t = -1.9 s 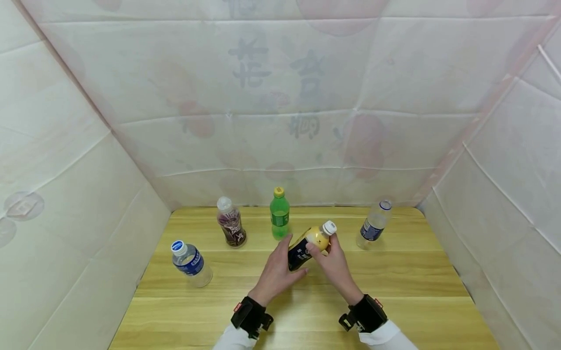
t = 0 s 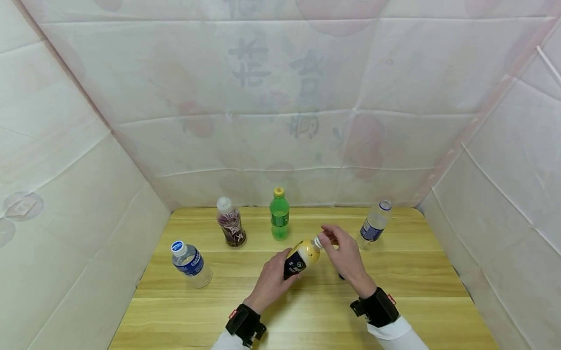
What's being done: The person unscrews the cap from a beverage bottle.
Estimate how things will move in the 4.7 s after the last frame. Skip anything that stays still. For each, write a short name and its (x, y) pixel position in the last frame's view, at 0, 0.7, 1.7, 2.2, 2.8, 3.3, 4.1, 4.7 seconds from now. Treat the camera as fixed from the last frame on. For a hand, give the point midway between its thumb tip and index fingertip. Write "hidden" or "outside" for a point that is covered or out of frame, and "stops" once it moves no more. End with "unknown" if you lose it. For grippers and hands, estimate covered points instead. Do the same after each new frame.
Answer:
right hand: (317, 233) (315, 240) (314, 245) (314, 244) (315, 243) (319, 237) (312, 243) (310, 245)

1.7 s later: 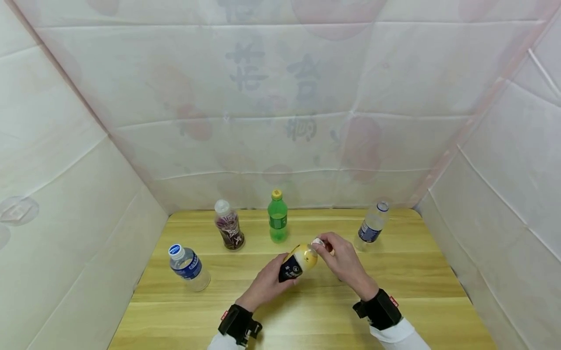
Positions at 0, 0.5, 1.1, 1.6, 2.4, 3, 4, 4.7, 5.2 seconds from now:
right hand: (312, 247) (312, 245) (313, 245) (317, 239) (310, 244) (308, 246) (319, 237) (311, 246) (312, 245)

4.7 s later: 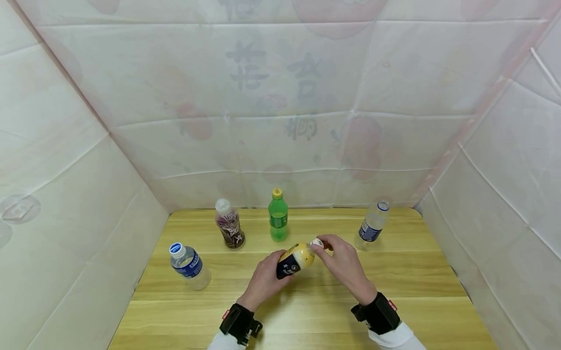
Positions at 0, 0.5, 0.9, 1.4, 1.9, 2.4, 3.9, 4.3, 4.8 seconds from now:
white bottle cap: (316, 244) (316, 243) (316, 243) (325, 243) (330, 259) (328, 271) (327, 273) hidden hidden
right hand: (311, 245) (312, 245) (313, 245) (321, 247) (325, 264) (323, 276) (320, 274) (314, 253) (305, 250)

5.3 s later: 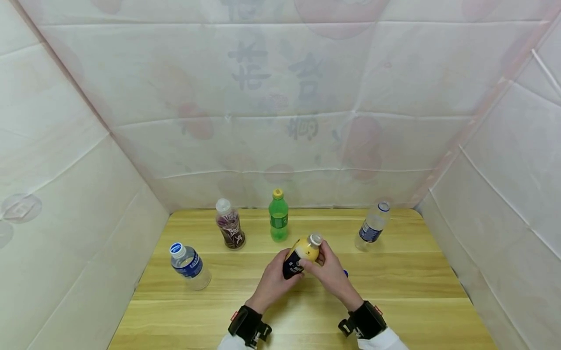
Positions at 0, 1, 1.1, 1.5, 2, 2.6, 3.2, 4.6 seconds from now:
yellow bottle with black label: (300, 258) (325, 227) stops
left hand: (294, 264) (272, 259) (271, 260) (271, 262) (271, 264) (270, 265) (273, 253) (273, 209)
right hand: (302, 250) (325, 217) (325, 216) (326, 214) (327, 215) (328, 213) (334, 222) (343, 243)

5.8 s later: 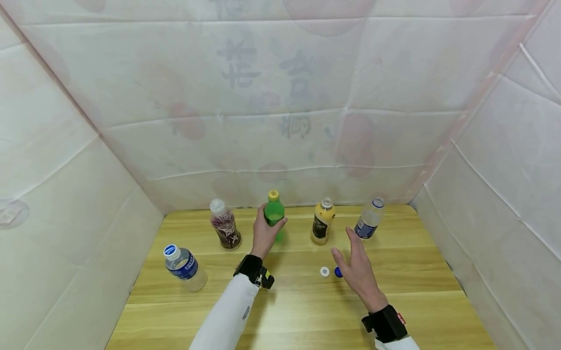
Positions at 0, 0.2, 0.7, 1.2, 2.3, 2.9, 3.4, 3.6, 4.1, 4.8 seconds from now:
green soda bottle: (274, 217) (275, 220) (273, 229) (273, 239) (280, 255) (280, 259) stops
yellow bottle cap: (273, 195) (277, 196) (276, 204) (284, 216) (308, 239) stops
left hand: (272, 212) (274, 215) (272, 224) (275, 234) (287, 256) (286, 260) stops
right hand: (338, 240) (338, 241) (335, 242) (331, 241) (311, 234) (301, 242) stops

